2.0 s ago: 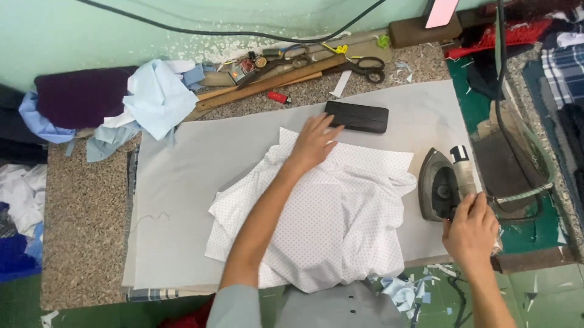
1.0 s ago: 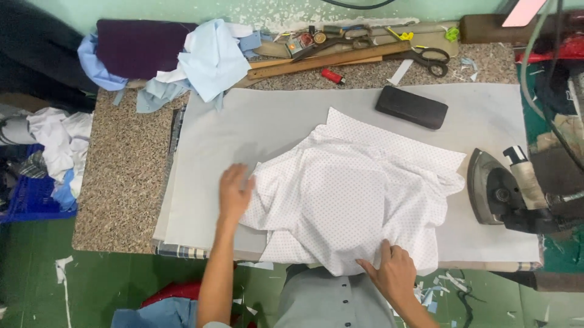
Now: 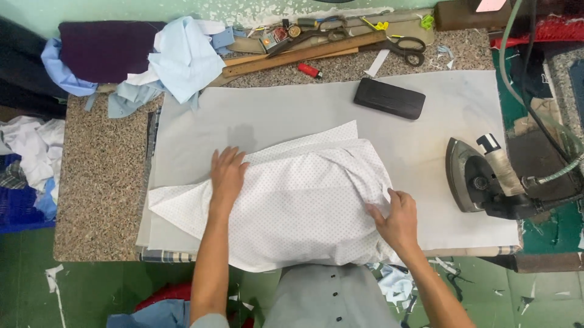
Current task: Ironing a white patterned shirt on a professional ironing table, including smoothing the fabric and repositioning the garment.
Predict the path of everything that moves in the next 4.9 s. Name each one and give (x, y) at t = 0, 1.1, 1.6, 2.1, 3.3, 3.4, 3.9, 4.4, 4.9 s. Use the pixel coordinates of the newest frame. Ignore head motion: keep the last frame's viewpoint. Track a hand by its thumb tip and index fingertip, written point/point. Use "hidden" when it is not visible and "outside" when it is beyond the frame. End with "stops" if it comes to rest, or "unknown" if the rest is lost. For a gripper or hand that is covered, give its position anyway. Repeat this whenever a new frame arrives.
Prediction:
white dotted shirt: (292, 200) (307, 192) (297, 198) stops
steam iron: (488, 180) (488, 180) (474, 194) (477, 195) (322, 181) (316, 179) (346, 201) (331, 182) (332, 176)
black rectangular pressing block: (390, 98) (390, 98) (397, 99) (362, 98) (320, 242) (322, 244) (324, 247) (321, 250) (235, 250)
left hand: (246, 163)/(242, 153) (330, 222)/(318, 198) (369, 113)/(393, 94) (367, 114)/(361, 89) (335, 253)/(322, 237) (336, 254)/(322, 238) (335, 256)/(324, 242) (329, 263)/(317, 245) (211, 260)/(239, 233)
right hand: (373, 206)/(389, 194) (398, 179)/(399, 162) (469, 177)/(486, 178) (475, 236)/(493, 204) (292, 183)/(306, 169) (285, 178)/(301, 166) (318, 192)/(335, 184) (300, 181)/(313, 165) (298, 181)/(314, 171)

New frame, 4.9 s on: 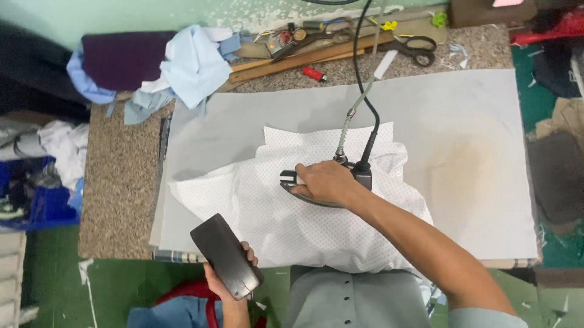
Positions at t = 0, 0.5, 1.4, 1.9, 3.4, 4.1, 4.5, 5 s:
white dotted shirt: (292, 205) (292, 205) (292, 205) (292, 205) (299, 201) (298, 181) stops
steam iron: (326, 184) (347, 189) (493, 231) (468, 189) stops
black rectangular pressing block: (225, 256) (225, 248) (382, 152) (460, 128) stops
left hand: (206, 264)/(234, 238) (203, 256)/(233, 234) (391, 170)/(399, 150) (353, 149)/(358, 133) (271, 154)/(263, 134) (274, 183)/(272, 170) (281, 215)/(275, 211) (270, 221)/(263, 221)
right hand: (292, 189)/(309, 178) (314, 186)/(332, 177) (484, 218)/(512, 218) (459, 170)/(484, 172) (364, 184)/(385, 174) (368, 210)/(377, 196) (365, 231)/(369, 223) (379, 238)/(380, 237)

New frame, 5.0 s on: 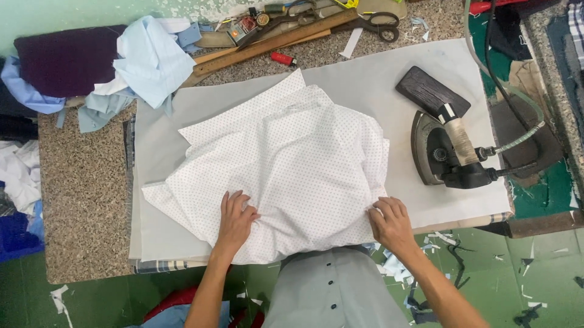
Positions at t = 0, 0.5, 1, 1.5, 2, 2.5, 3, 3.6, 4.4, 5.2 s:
white dotted shirt: (278, 173) (289, 183) (288, 183) (290, 186) (275, 190) (266, 192) (270, 197) (274, 187) (285, 184) (279, 192)
steam iron: (449, 151) (449, 151) (449, 151) (448, 151) (339, 166) (328, 173) (296, 169) (332, 168) (448, 157) (451, 158)
left hand: (260, 214)/(253, 215) (295, 220)/(292, 205) (339, 178)/(331, 147) (376, 220)/(368, 191) (320, 186)/(296, 168) (308, 196)/(281, 181) (306, 199)/(272, 189) (310, 195)/(283, 179) (309, 196)/(282, 180) (257, 213)/(252, 212)
right hand: (370, 214)/(370, 212) (355, 220)/(358, 209) (425, 173)/(457, 150) (444, 132)/(451, 132) (316, 150)/(333, 145) (305, 152)/(323, 153) (267, 164)/(284, 159) (311, 153)/(329, 155) (445, 134)/(466, 132) (325, 136)/(330, 122)

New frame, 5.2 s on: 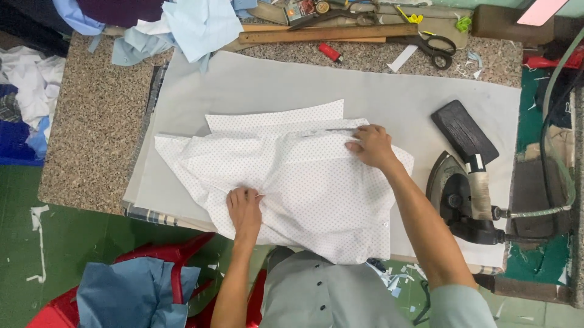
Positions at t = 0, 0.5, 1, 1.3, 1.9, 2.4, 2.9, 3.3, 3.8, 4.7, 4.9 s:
white dotted shirt: (287, 182) (291, 179) (292, 180) (293, 177) (286, 175) (291, 176) (285, 179) (274, 178) (267, 181) (272, 181) (276, 181)
steam iron: (464, 200) (464, 200) (464, 200) (464, 200) (464, 200) (461, 196) (461, 209) (355, 214) (323, 198) (321, 203) (315, 200)
left hand: (259, 195)/(254, 193) (223, 171)/(220, 174) (206, 166)/(201, 167) (290, 180)/(286, 168) (331, 194)/(329, 168) (346, 208)/(337, 174) (331, 199)/(323, 167) (313, 204)/(302, 174) (347, 243)/(309, 206) (244, 243)/(221, 222) (252, 243)/(227, 220)
right hand: (349, 142)/(358, 129) (341, 113)/(344, 103) (377, 155)/(381, 143) (380, 182)/(381, 176) (378, 195)/(387, 185) (458, 194)/(473, 186) (460, 193)/(466, 190) (347, 204)/(367, 197) (302, 183)/(323, 187) (297, 186)/(319, 185) (291, 182)/(311, 181)

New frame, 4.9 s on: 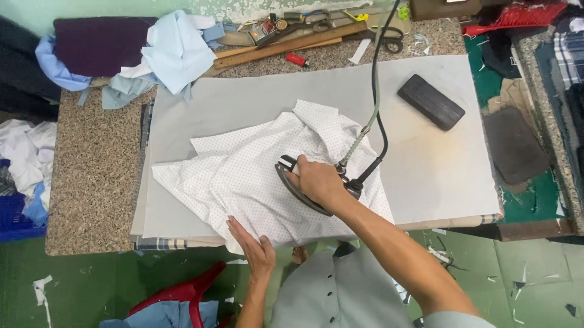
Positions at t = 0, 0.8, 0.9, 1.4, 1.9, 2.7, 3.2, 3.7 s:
white dotted shirt: (272, 175) (278, 179) (279, 178) (284, 173) (289, 171) (271, 174) (284, 171) (286, 169)
steam iron: (312, 186) (338, 191) (342, 192) (424, 191) (443, 164) (443, 164) (443, 164) (435, 162)
black rectangular pressing block: (431, 102) (431, 102) (431, 102) (431, 102) (429, 98) (302, 174) (390, 103) (394, 93)
left hand: (261, 236)/(234, 221) (284, 230)/(254, 213) (290, 224)/(261, 205) (328, 190)/(303, 171) (308, 205)/(280, 192) (263, 219)/(235, 208) (268, 226)/(240, 214) (271, 200)/(257, 187)
right hand: (286, 172)/(304, 168) (315, 182)/(332, 181) (320, 183)/(336, 182) (415, 174)/(431, 172) (417, 113)/(423, 90) (298, 192)/(291, 174) (376, 108)/(391, 92) (427, 145)/(442, 127)

